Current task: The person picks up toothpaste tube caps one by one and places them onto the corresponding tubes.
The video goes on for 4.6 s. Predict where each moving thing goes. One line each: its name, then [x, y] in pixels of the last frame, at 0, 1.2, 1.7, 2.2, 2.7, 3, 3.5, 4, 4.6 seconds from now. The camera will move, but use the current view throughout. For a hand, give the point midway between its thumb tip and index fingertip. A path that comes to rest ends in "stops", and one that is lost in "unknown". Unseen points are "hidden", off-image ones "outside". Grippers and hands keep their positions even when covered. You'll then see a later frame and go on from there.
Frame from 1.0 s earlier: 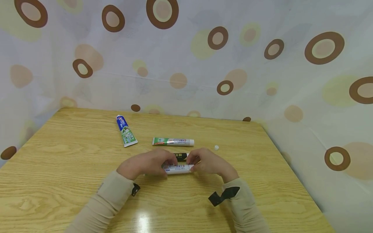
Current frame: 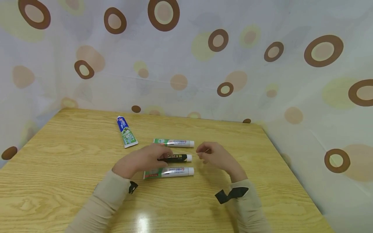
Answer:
blue and green toothpaste tube: [126, 131] [125, 130] [124, 128] [125, 128] [123, 130] [123, 130] [127, 126] [132, 121] [143, 118]
small white toothpaste cap: hidden [216, 149] [216, 149] [216, 150] [216, 150] [216, 150] [215, 150] [212, 145] [209, 139]
left hand: [175, 159] [139, 127] [136, 130] [134, 130] [130, 129] [129, 129] [134, 124] [140, 120] [149, 119]
right hand: [201, 152] [219, 146] [219, 148] [219, 148] [219, 148] [218, 148] [217, 147] [214, 143] [210, 137]

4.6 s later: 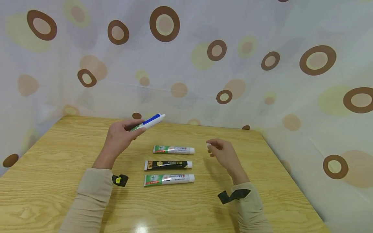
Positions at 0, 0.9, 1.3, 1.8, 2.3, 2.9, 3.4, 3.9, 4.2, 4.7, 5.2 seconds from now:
blue and green toothpaste tube: [145, 124] [160, 136] [165, 141] [168, 144] stops
small white toothpaste cap: [209, 145] [203, 144] [201, 145] [196, 144] [194, 144] [195, 145] stops
left hand: [151, 125] [162, 136] [167, 143] [171, 146] stops
right hand: [210, 143] [206, 142] [205, 142] [200, 142] [200, 142] stops

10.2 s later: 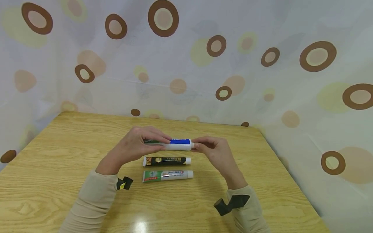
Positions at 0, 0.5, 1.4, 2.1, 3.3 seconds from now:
blue and green toothpaste tube: [168, 144] [169, 142] [169, 149] [171, 167] [174, 188]
small white toothpaste cap: [193, 145] [193, 142] [194, 150] [197, 166] [196, 186]
left hand: [172, 146] [172, 146] [171, 153] [174, 168] [176, 191]
right hand: [197, 142] [198, 139] [200, 147] [201, 162] [200, 182]

